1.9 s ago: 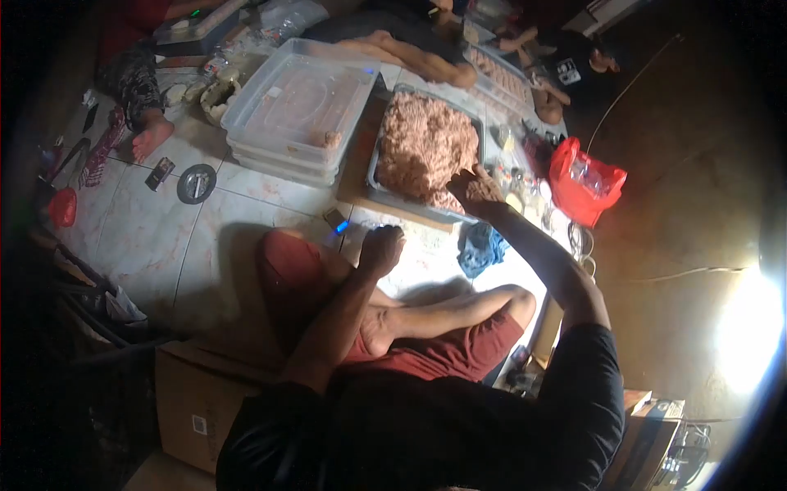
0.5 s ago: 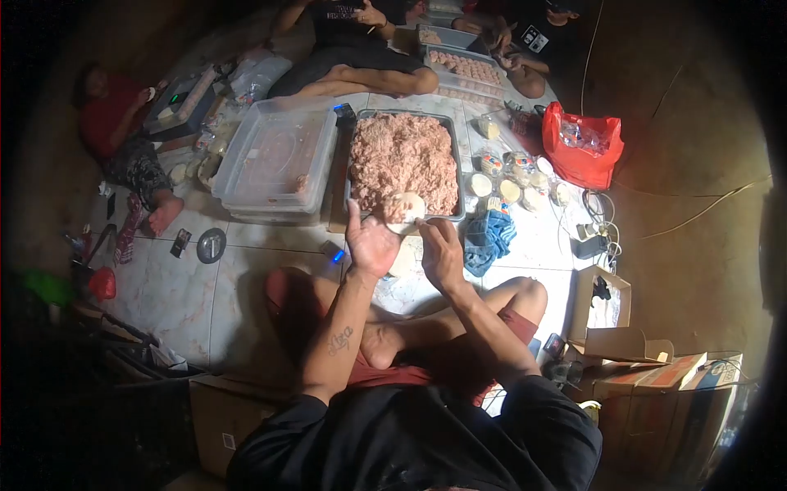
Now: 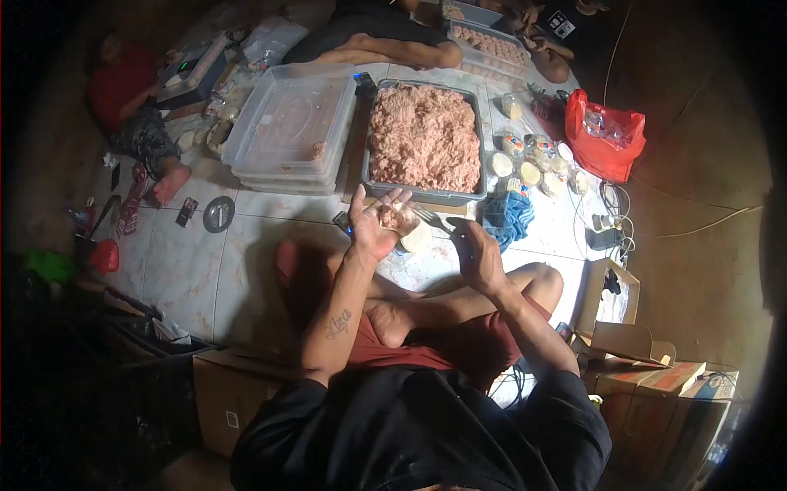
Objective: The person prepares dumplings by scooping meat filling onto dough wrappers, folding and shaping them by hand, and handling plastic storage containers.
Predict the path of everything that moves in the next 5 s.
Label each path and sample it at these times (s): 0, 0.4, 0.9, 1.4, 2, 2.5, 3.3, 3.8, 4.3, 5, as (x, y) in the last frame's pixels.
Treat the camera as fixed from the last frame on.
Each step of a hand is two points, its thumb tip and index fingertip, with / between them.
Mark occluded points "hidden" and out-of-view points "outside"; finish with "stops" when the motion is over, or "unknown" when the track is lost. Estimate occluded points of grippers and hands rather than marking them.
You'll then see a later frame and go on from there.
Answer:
metal fork: (440, 225) (432, 232) (420, 260) (438, 245) (442, 215) (437, 247) (437, 254) (441, 258) (444, 256) (447, 242)
meat dumpling in round wrapper: (395, 218) (410, 232) (392, 235) (397, 242) (405, 240) (402, 235) (400, 229) (403, 229) (403, 226) (412, 233)
left hand: (357, 186)/(400, 189) (374, 200)/(419, 207) (358, 209)/(399, 211) (367, 208)/(412, 218) (409, 248)/(408, 229) (432, 252)/(412, 236) (432, 253)/(413, 225) (431, 252)/(416, 223) (429, 250)/(413, 221) (429, 235)/(413, 225)
right hand: (459, 242)/(451, 234) (452, 246)/(440, 237) (444, 271)/(433, 261) (462, 255)/(452, 245) (445, 233)/(442, 228) (453, 255)/(447, 251) (443, 274)/(433, 275) (445, 277)/(435, 274) (451, 275)/(446, 275) (468, 256)/(468, 253)

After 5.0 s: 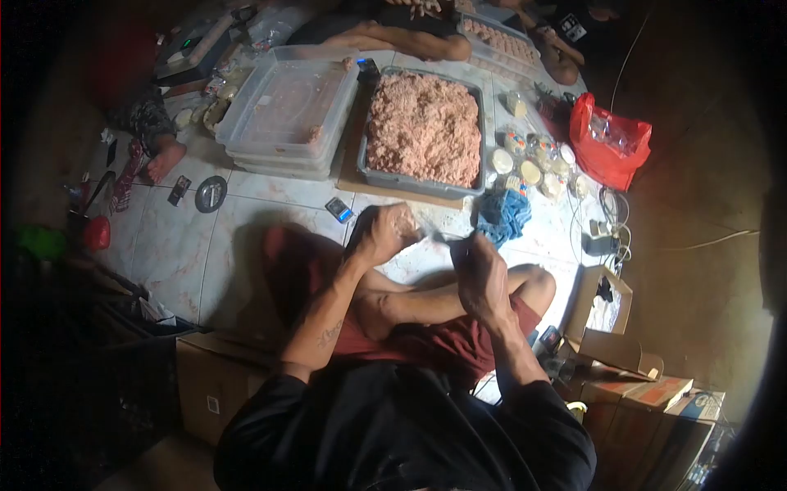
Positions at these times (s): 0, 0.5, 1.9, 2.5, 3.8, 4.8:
metal fork: (440, 237) (433, 236) (437, 206) (437, 136) stops
meat dumpling in round wrapper: (405, 225) (392, 226) (394, 214) (306, 193) (289, 184) (351, 201)
left hand: (422, 228)/(406, 216) (423, 237)/(408, 222) (421, 235)/(400, 218) (308, 184)/(309, 182) (273, 171)/(283, 175) (357, 214)/(359, 190)
right hand: (460, 252)/(460, 250) (454, 251)/(453, 244) (450, 218)/(451, 218) (357, 192)/(354, 179) (414, 209)/(414, 207) (344, 181)/(336, 166)

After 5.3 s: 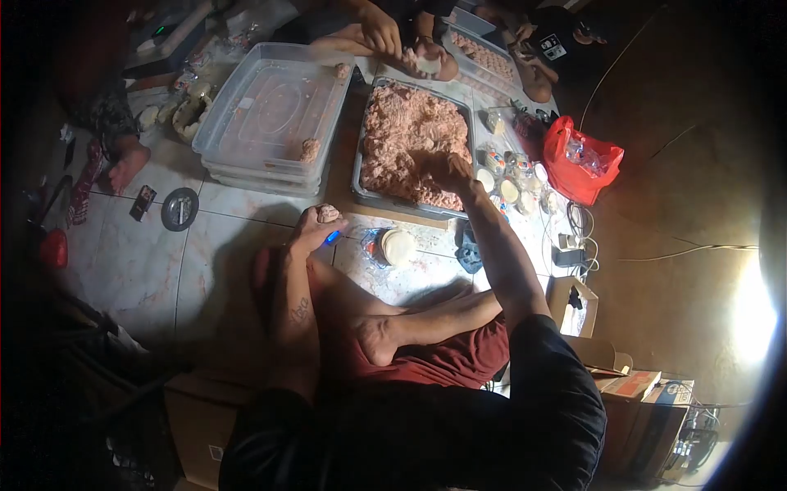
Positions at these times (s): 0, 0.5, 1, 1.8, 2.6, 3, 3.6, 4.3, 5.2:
metal fork: (440, 171) (450, 189) (447, 192) (443, 206) (443, 259) (436, 259) (445, 261) (440, 200) hidden
meat dumpling in round wrapper: (328, 215) (325, 218) (324, 224) (375, 252) (391, 245) (397, 243) (388, 252) (355, 217) (312, 133)
left hand: (344, 221)/(333, 214) (345, 227)/(335, 221) (343, 230)/(332, 225) (395, 255)/(381, 248) (411, 252)/(395, 243) (426, 256)/(413, 245) (416, 255)/(400, 243) (338, 207)/(362, 197) (370, 206)/(366, 211)
right hand: (426, 162)/(435, 168) (463, 189)/(461, 183) (465, 195)/(463, 192) (456, 216)/(455, 213) (465, 274)/(462, 269) (453, 276)/(454, 276) (463, 273)/(463, 270) (371, 211)/(371, 192) (307, 132)/(302, 133)

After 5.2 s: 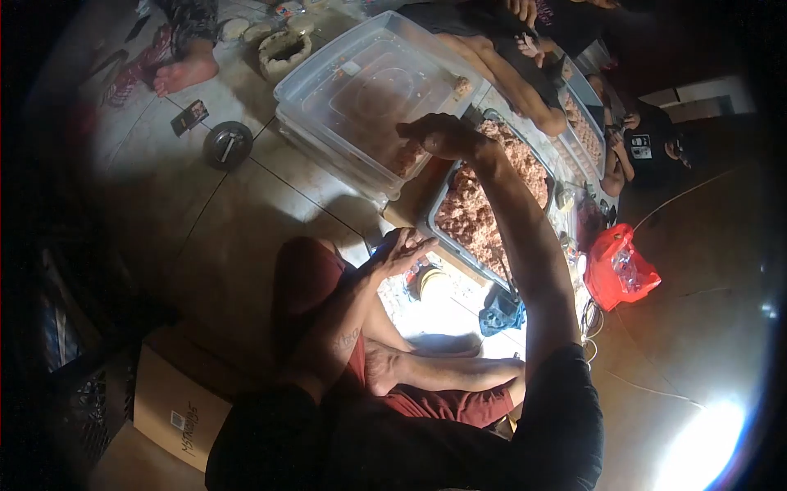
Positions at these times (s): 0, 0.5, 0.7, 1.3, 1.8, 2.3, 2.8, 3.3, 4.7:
metal fork: hidden hidden hidden (521, 237) (527, 216) hidden hidden hidden (502, 282)
meat dumpling in round wrapper: hidden hidden hidden hidden hidden hidden (439, 297) (442, 298) (412, 284)
left hand: (435, 244)/(425, 242) (445, 278)/(437, 264) (436, 313)/(448, 295) (447, 311)/(438, 305) (452, 296)/(445, 291) (448, 297)/(439, 289) (447, 292)/(438, 287) (449, 307)/(442, 294) (410, 247)/(428, 262)
right hand: (410, 140)/(402, 136) (506, 266)/(499, 255) (502, 254)/(504, 260) (530, 248)/(527, 246) (544, 231)/(541, 231) (525, 240)/(522, 238) (529, 247)/(527, 249) (513, 249)/(512, 250) (502, 296)/(499, 286)

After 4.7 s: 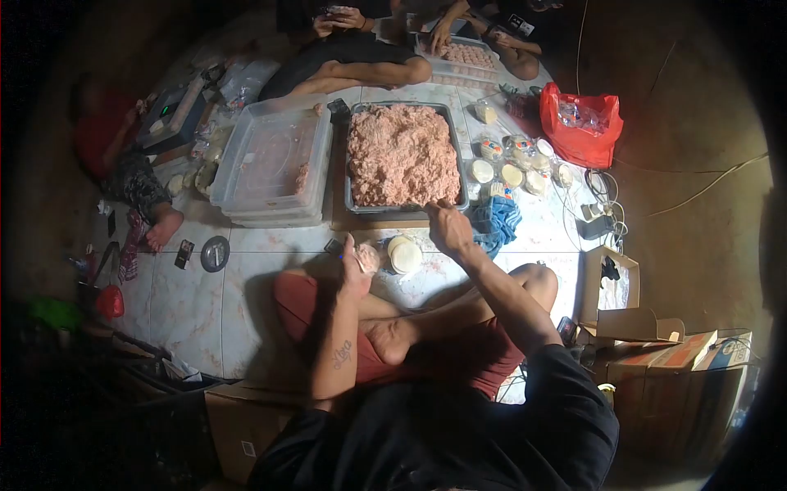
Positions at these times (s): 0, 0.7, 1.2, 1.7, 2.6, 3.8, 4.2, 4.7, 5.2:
metal fork: (424, 206) (414, 246) (423, 211) (411, 235) (409, 226) (402, 260) (410, 268) (415, 254) (399, 272)
meat dumpling in round wrapper: (368, 258) (364, 243) (397, 219) (389, 223) (380, 248) (376, 251) stops
left hand: (343, 232)/(371, 236) (330, 223)/(376, 216) (401, 199)/(410, 192) (359, 198)/(402, 191) (343, 213)/(398, 213) (339, 230)/(385, 219) (338, 233)/(386, 234) (341, 232)/(389, 234) (339, 243)/(377, 232)
right hand: (435, 216)/(429, 211) (437, 254)/(427, 245) (437, 210)/(438, 207) (429, 250)/(421, 244) (431, 237)/(429, 232) (422, 272)/(419, 270) (433, 273)/(423, 266) (432, 267)/(422, 256) (417, 286)/(414, 278)

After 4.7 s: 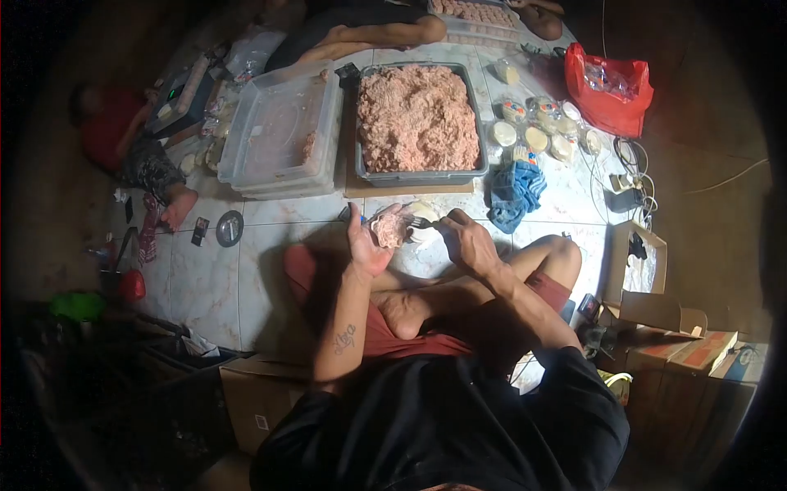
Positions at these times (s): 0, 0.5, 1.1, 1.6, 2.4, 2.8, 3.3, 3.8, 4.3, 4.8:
metal fork: (428, 223) (410, 244) (429, 215) (451, 199) (432, 239) (439, 234) (442, 237) (448, 239) (426, 240) (429, 229)
meat dumpling in round wrapper: (389, 231) (388, 226) (414, 237) (405, 218) (391, 215) (386, 217) (386, 217) (389, 217) (409, 225) (413, 222)
left hand: (348, 202)/(400, 203) (347, 214)/(388, 200) (390, 203)/(410, 200) (416, 233)/(415, 212) (415, 220)/(403, 217) (423, 236)/(400, 213) (423, 229)/(401, 208) (425, 230)/(400, 206) (437, 240)/(415, 219) (420, 229)/(411, 214)
right hand: (446, 239)/(436, 226) (429, 259)/(426, 250) (423, 241)/(424, 236) (458, 218)/(453, 215) (440, 253)/(433, 256) (446, 253)/(437, 251) (450, 254)/(439, 254) (456, 255)/(447, 250) (442, 257)/(434, 248) (449, 238)/(443, 231)

